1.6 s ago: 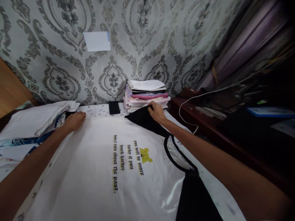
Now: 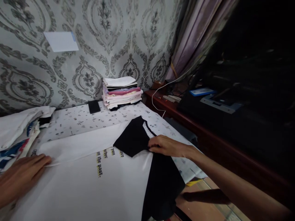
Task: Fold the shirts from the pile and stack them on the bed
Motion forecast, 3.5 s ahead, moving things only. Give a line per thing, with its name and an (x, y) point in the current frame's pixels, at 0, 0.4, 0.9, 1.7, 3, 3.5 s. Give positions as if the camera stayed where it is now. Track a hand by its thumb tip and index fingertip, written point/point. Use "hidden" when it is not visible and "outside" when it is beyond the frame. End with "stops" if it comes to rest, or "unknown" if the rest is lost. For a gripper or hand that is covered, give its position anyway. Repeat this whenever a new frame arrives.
white T-shirt with black sleeves: (104, 172) (104, 167) (106, 166) (113, 175) (106, 178) (103, 181)
left hand: (43, 163)/(51, 162) (92, 134)/(94, 134) (142, 134)/(142, 123) (76, 142)/(72, 135) (125, 145)/(129, 145) (134, 146)/(139, 132)
right hand: (149, 148)/(148, 149) (143, 118)/(139, 115) (143, 118)/(140, 117) (133, 123)/(130, 120) (152, 145)/(147, 144) (150, 140)/(147, 142)

